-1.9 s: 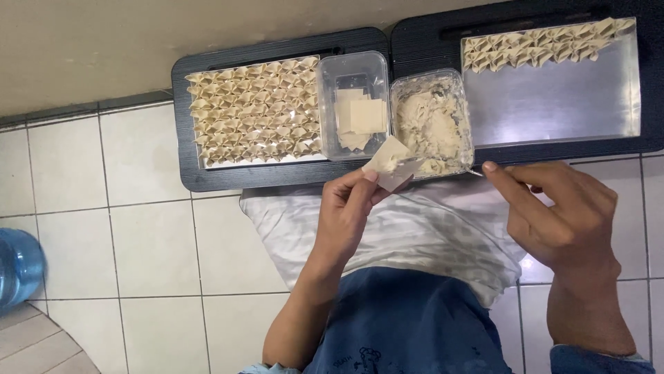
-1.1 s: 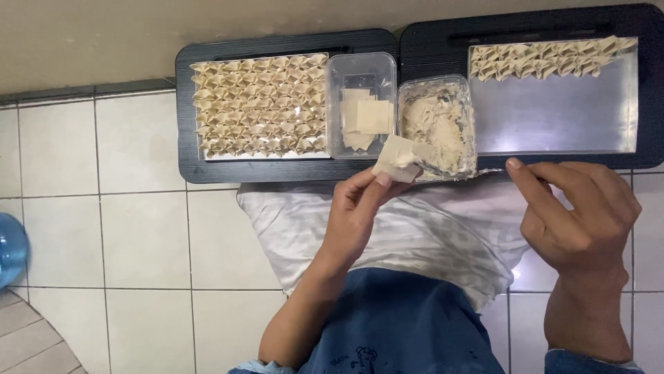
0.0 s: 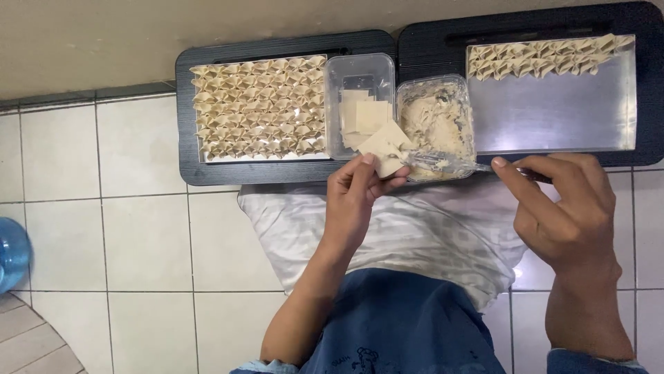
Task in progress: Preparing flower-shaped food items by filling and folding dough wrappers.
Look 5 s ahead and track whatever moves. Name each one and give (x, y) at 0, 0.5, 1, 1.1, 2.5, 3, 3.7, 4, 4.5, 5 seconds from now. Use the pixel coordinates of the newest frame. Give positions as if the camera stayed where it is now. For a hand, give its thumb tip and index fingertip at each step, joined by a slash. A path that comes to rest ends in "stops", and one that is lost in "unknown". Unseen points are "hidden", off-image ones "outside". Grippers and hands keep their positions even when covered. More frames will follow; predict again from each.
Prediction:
metal fork: (479, 166) (472, 160) (479, 159) (480, 161) (487, 156) (479, 146) (493, 153) stops
square dough wrapper: (387, 149) (387, 150) (390, 152) (390, 153) (390, 150) (384, 150) (398, 160) (401, 164) (403, 166) (406, 167)
left hand: (370, 157)/(392, 161) (372, 161)/(392, 160) (375, 163)/(396, 161) (377, 165)/(396, 166) (367, 156)/(393, 162) (366, 158)/(391, 155) (378, 168)/(403, 165) (377, 171)/(400, 161) (381, 175)/(400, 160) (411, 190)/(412, 167)
right hand: (539, 180)/(503, 166) (531, 179)/(499, 163) (536, 172)/(506, 157) (538, 169)/(508, 158) (551, 160)/(523, 152) (515, 158)/(495, 140) (414, 194)/(434, 172) (407, 186)/(427, 172) (405, 178)/(423, 170) (408, 171)/(430, 158)

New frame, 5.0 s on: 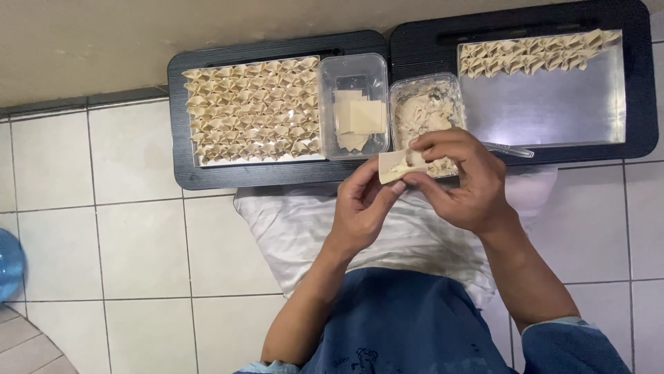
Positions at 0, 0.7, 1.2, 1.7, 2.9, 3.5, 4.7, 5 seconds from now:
left hand: (405, 188)/(406, 164) (402, 179)/(401, 173) (404, 177)/(401, 176) (391, 182)/(394, 164) (396, 185)/(400, 176) (405, 186)/(401, 175) (384, 174)/(384, 170) (382, 175)/(383, 171)
right hand: (402, 169)/(424, 156) (410, 168)/(423, 155) (404, 170)/(416, 154) (408, 169)/(419, 148) (406, 174)/(416, 158) (404, 170)/(417, 158) (407, 171)/(409, 172) (401, 173)/(409, 164)

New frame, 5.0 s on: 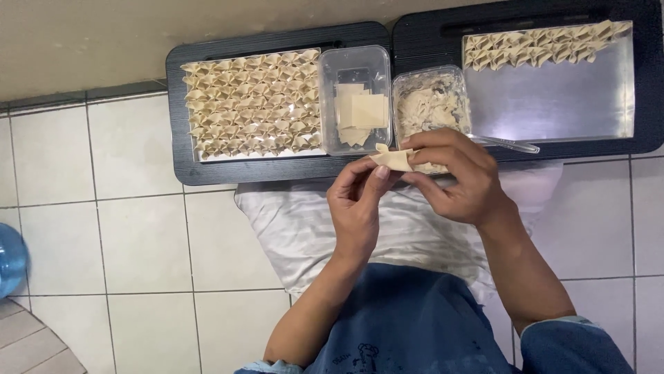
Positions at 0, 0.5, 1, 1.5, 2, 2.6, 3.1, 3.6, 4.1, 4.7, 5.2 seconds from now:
square dough wrapper: (394, 159) (391, 162) (393, 163) (390, 161) (391, 163) (393, 164) (392, 165) (391, 171) (396, 180) (396, 193) (399, 198)
left hand: (382, 171)/(383, 167) (381, 172)/(382, 168) (382, 169)/(385, 165) (382, 170)/(383, 167) (385, 171)/(385, 168) (385, 174)/(386, 169) (383, 174)/(385, 167) (387, 179)/(387, 171) (391, 190)/(390, 179) (396, 201)/(393, 189) (398, 205)/(394, 193)
right hand: (401, 169)/(410, 160) (405, 167)/(402, 174) (410, 169)/(411, 166) (403, 167)/(403, 165) (406, 167)/(404, 175) (407, 168)/(410, 170) (402, 169)/(412, 156) (397, 179)/(406, 158) (401, 186)/(408, 160) (400, 193)/(407, 175) (407, 199)/(414, 181)

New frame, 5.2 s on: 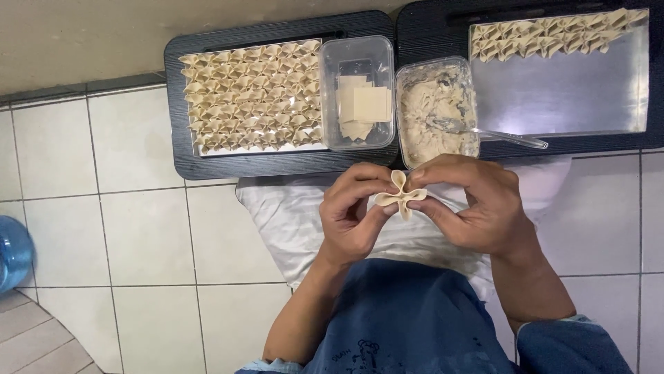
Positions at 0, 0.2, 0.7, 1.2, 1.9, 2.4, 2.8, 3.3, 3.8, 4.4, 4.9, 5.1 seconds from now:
square dough wrapper: (402, 196) (402, 198) (406, 201) (408, 200) (441, 173) (520, 132) (619, 60) (621, 36) (631, 40) (647, 34) (652, 15) (652, 15)
left hand: (400, 203)/(397, 191) (404, 205)/(398, 196) (403, 202)/(400, 198) (407, 202)/(402, 198) (432, 176)/(443, 173) (432, 171)/(440, 159) (420, 169)/(429, 163) (417, 157)/(425, 154) (415, 154)/(423, 152) (407, 166)/(416, 161) (395, 170)/(405, 166) (381, 165)/(391, 162)
right hand: (410, 198)/(418, 179) (410, 198)/(417, 178) (412, 198)/(424, 176) (416, 199)/(426, 174) (451, 170)/(446, 158) (537, 130)/(537, 120) (634, 62)/(639, 54) (634, 38)/(636, 31) (651, 40)/outside (626, 49)/(638, 44) (624, 45)/(635, 35) (653, 51)/outside

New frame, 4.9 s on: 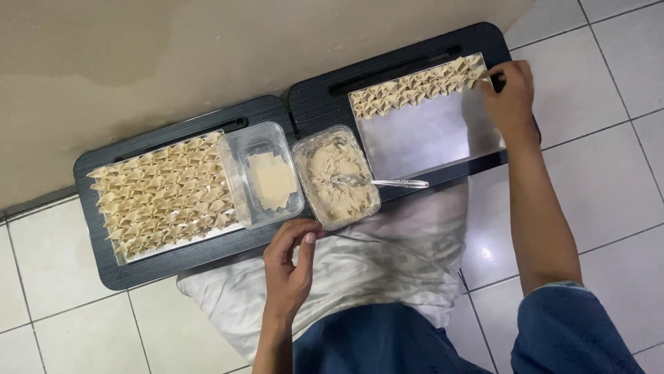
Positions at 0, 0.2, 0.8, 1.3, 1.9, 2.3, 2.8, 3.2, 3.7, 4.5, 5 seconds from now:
metal fork: (380, 182) (380, 182) (380, 182) (392, 181) (383, 175) (377, 174) (383, 171) (389, 169) (369, 182) (372, 171) (382, 161)
square dough wrapper: hidden hidden hidden hidden (305, 210) (329, 224) (321, 220) (316, 216) (313, 215) (302, 218) (307, 220)
left hand: (313, 236)/(322, 230) (300, 234)/(309, 229) (295, 186)/(289, 163) (299, 183)/(290, 165) (304, 209)/(301, 195) (328, 225)/(327, 208) (319, 218)/(319, 208) (309, 213)/(310, 209) (307, 209)/(309, 210) (293, 210)/(296, 209) (299, 211)/(302, 212)
right hand: (484, 86)/(488, 78) (504, 89)/(516, 74) (472, 153)/(472, 146) (431, 186)/(429, 169) (425, 158)/(417, 163) (409, 156)/(400, 162) (419, 150)/(407, 155) (429, 148)/(417, 152) (390, 180)/(386, 172) (392, 155)/(388, 160) (412, 140)/(404, 145)

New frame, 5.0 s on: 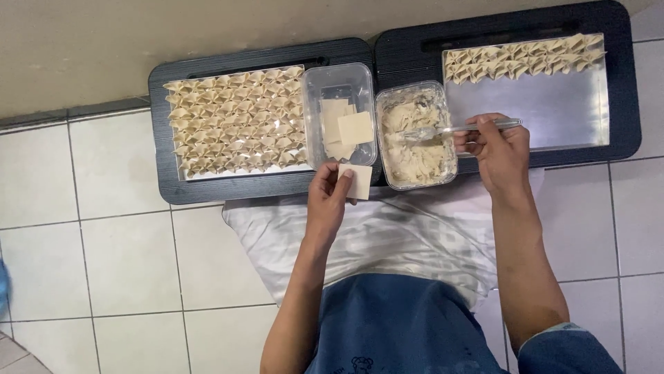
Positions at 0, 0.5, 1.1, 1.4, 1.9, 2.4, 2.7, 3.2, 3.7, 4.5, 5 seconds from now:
metal fork: (460, 129) (475, 125) (452, 153) (455, 162) (453, 166) (452, 162) (452, 160) (456, 170) (453, 176) (443, 183) (440, 180)
square dough wrapper: (355, 181) (353, 179) (380, 173) (376, 174) (379, 171) (380, 167) (373, 163) (369, 158) (367, 162) stops
left hand: (350, 170)/(351, 172) (347, 171)/(349, 168) (366, 170)/(379, 175) (358, 170)/(373, 183) (363, 173)/(384, 179) (364, 175)/(388, 173) (358, 175)/(382, 172) (361, 180)/(376, 168) (357, 174)/(378, 178) (350, 178)/(370, 175) (348, 178)/(374, 170)
right hand: (483, 117)/(472, 122) (504, 119)/(495, 118) (484, 141)/(470, 142) (489, 154)/(473, 155) (491, 159)/(474, 163) (485, 160)/(474, 161) (490, 160)/(480, 156) (488, 183)/(479, 172) (478, 186)/(474, 182) (471, 201)/(461, 191) (468, 196)/(458, 189)

